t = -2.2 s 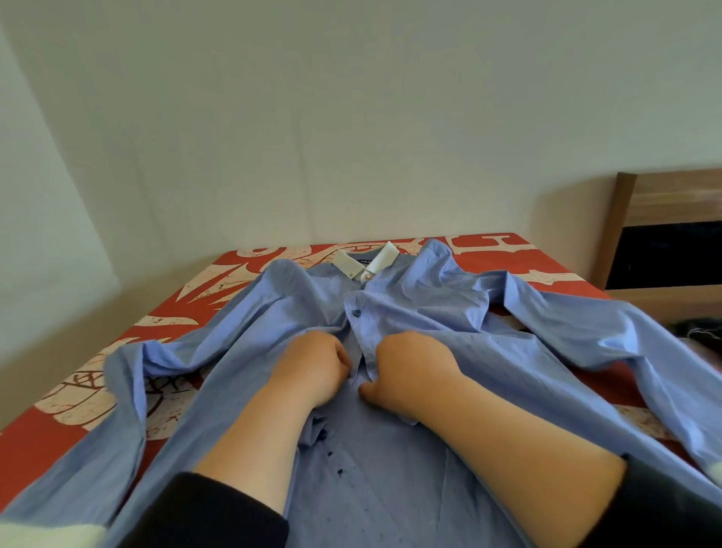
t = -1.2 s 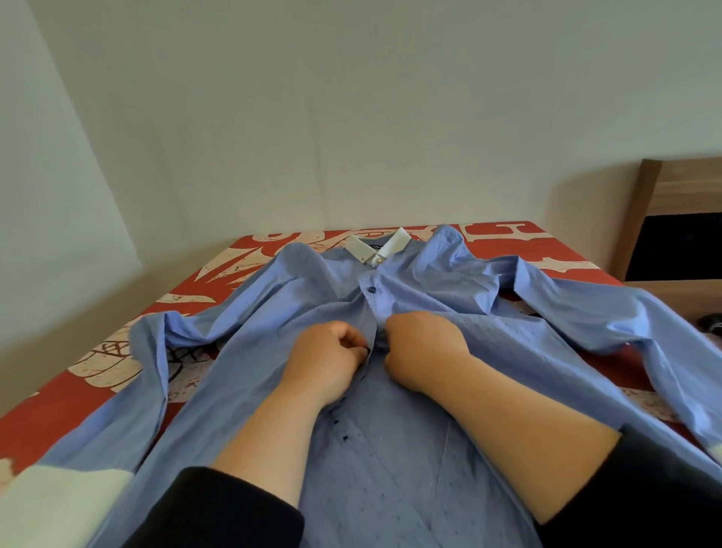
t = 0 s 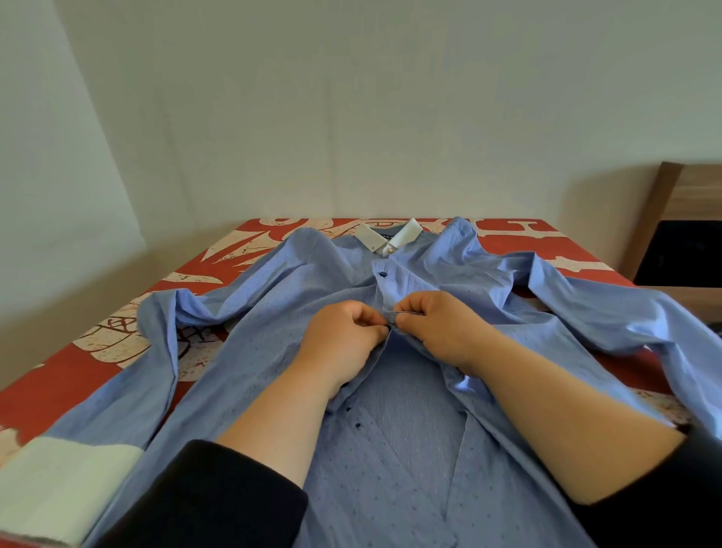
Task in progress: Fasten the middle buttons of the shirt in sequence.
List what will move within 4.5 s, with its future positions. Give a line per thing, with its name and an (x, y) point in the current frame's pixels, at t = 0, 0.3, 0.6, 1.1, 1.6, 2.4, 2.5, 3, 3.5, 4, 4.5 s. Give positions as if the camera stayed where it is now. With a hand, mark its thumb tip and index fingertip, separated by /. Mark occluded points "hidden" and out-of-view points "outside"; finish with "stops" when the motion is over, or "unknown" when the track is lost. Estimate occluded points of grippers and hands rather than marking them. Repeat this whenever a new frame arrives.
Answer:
left hand: (387, 324)/(390, 325) (381, 325)/(384, 326) (383, 331)/(383, 329) (388, 337)/(384, 334) (389, 326)/(387, 333) (383, 328)/(376, 330) (383, 330)/(375, 330) (379, 329)/(371, 329) (381, 328)/(373, 324) (382, 325)/(379, 313) (385, 329)/(384, 311)
right hand: (396, 315)/(391, 326) (393, 317)/(393, 330) (393, 312)/(403, 328) (392, 325)/(393, 338) (388, 341)/(396, 348) (384, 345)/(389, 344) (385, 345)/(390, 345) (382, 343)/(388, 342) (382, 344)/(388, 334) (383, 336)/(388, 333) (387, 323)/(389, 324)

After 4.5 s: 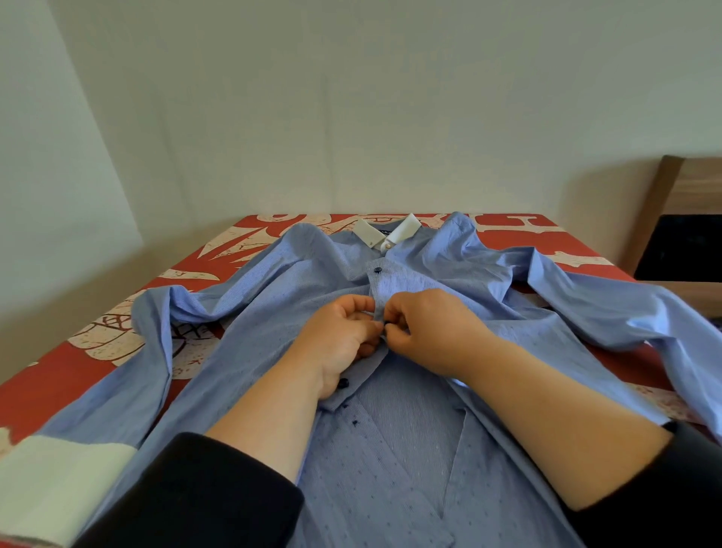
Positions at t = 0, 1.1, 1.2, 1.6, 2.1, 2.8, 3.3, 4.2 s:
light blue shirt with white collar and cuffs: (385, 345) (382, 338) (387, 342) (394, 341) (401, 341) (419, 343) (425, 343) (429, 342)
left hand: (382, 325)/(381, 307) (362, 340)/(371, 333) (360, 344)/(364, 353) (355, 361)/(356, 364) (374, 348)/(381, 351) (410, 363)/(411, 362) (415, 352)/(417, 347) (422, 346)/(422, 349)
right hand: (385, 319)/(386, 320) (392, 315)/(399, 325) (394, 327)/(411, 339) (434, 367)/(446, 373) (462, 373)/(458, 350) (449, 371)/(471, 350) (453, 358)/(469, 373) (445, 343)/(443, 354)

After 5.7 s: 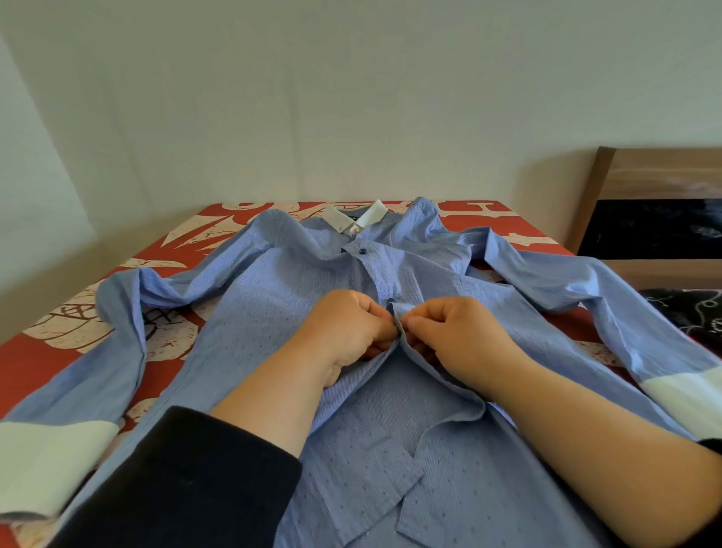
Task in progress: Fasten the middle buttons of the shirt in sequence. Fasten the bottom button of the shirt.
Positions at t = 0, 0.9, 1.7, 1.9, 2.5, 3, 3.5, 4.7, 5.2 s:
light blue shirt with white collar and cuffs: (397, 312) (394, 309) (388, 308) (388, 307) (388, 309) (380, 316) (380, 330) (387, 341) (391, 341)
left hand: (393, 335)/(397, 330) (397, 324)/(390, 311) (384, 318)/(391, 303) (385, 317)/(388, 299) (376, 307)/(380, 292) (362, 313)/(364, 308) (372, 379)/(377, 382) (408, 454)/(422, 479) (405, 417)/(429, 433)
right hand: (406, 319)/(405, 341) (391, 329)/(397, 334) (390, 328)/(389, 323) (389, 325)/(391, 323) (404, 320)/(397, 313) (406, 326)/(396, 321) (390, 342)/(394, 348) (427, 358)/(434, 374) (426, 374)/(422, 384)

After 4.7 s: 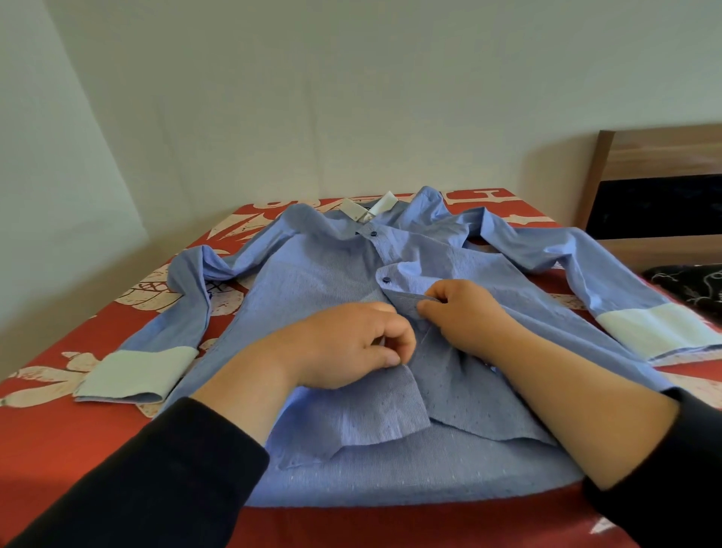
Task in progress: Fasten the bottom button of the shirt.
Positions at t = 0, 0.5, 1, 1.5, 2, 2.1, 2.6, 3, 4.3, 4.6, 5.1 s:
left hand: (401, 357)/(408, 366) (401, 339)/(418, 345) (407, 342)/(410, 338) (404, 330)/(406, 329) (400, 327)/(400, 323) (399, 327)/(400, 323) (401, 330)/(396, 323) (404, 309)/(399, 317) (392, 314)/(386, 294) (391, 313)/(387, 288) (386, 311)/(388, 284)
right hand: (421, 303)/(428, 316) (420, 314)/(418, 322) (411, 316)/(415, 323) (410, 315)/(416, 322) (399, 315)/(402, 327) (399, 306)/(426, 330) (401, 319)/(403, 325) (397, 325)/(402, 329) (393, 325)/(393, 319) (392, 322)/(388, 314) (403, 310)/(397, 319)

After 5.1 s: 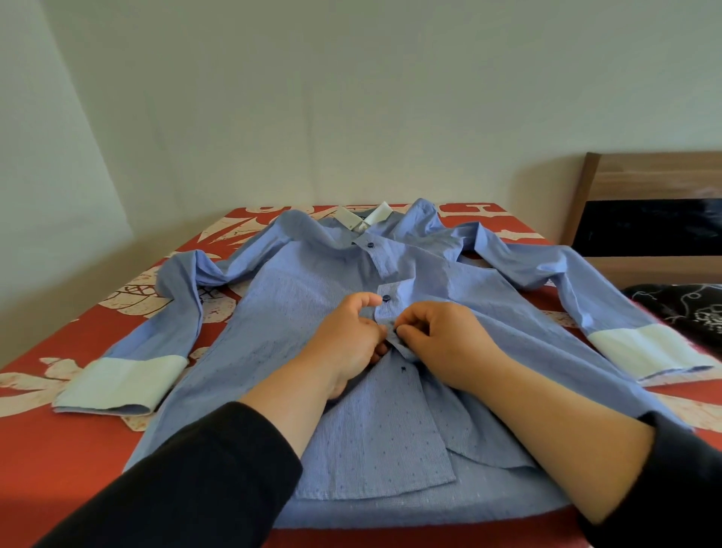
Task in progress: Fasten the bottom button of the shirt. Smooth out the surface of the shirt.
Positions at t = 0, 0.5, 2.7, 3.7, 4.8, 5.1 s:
light blue shirt with white collar and cuffs: (388, 297) (382, 292) (374, 284) (381, 280) (385, 301) (380, 308)
left hand: (383, 324)/(386, 297) (362, 307)/(378, 302) (260, 245)/(264, 251) (255, 251)/(244, 253) (234, 305)/(232, 315) (230, 313)/(228, 317)
right hand: (401, 325)/(394, 332) (392, 300)/(386, 309) (344, 219)/(343, 216) (344, 214)/(336, 208) (318, 261)/(311, 258) (320, 298)/(313, 293)

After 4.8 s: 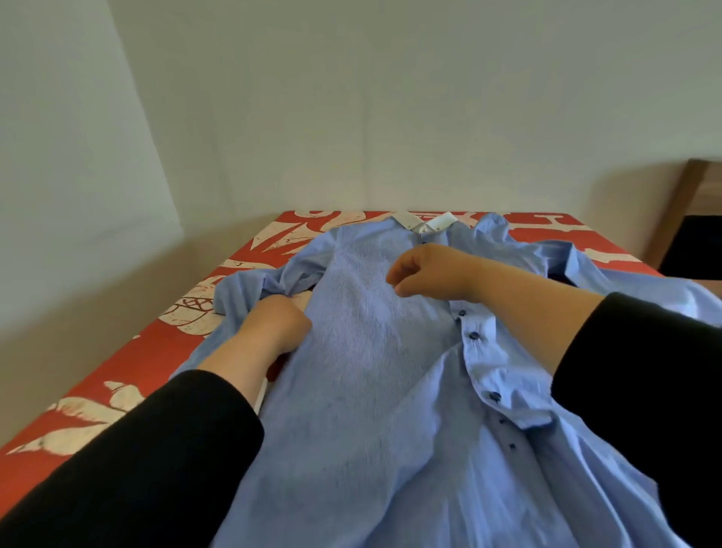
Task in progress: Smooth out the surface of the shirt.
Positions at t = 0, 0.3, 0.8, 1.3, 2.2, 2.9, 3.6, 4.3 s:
light blue shirt with white collar and cuffs: (463, 333) (460, 343) (465, 320) (468, 334) (470, 339) (472, 342) (491, 367) (493, 377)
left hand: (296, 329)/(292, 337) (294, 341)/(290, 342) (286, 367)/(290, 357) (282, 376)/(280, 354) (266, 387)/(272, 372) (267, 391)/(271, 382) (268, 393)/(272, 379) (250, 388)/(261, 378)
right hand: (394, 288)/(384, 283) (403, 337)/(395, 331) (453, 446)/(445, 443) outside outside outside outside/(472, 546) outside

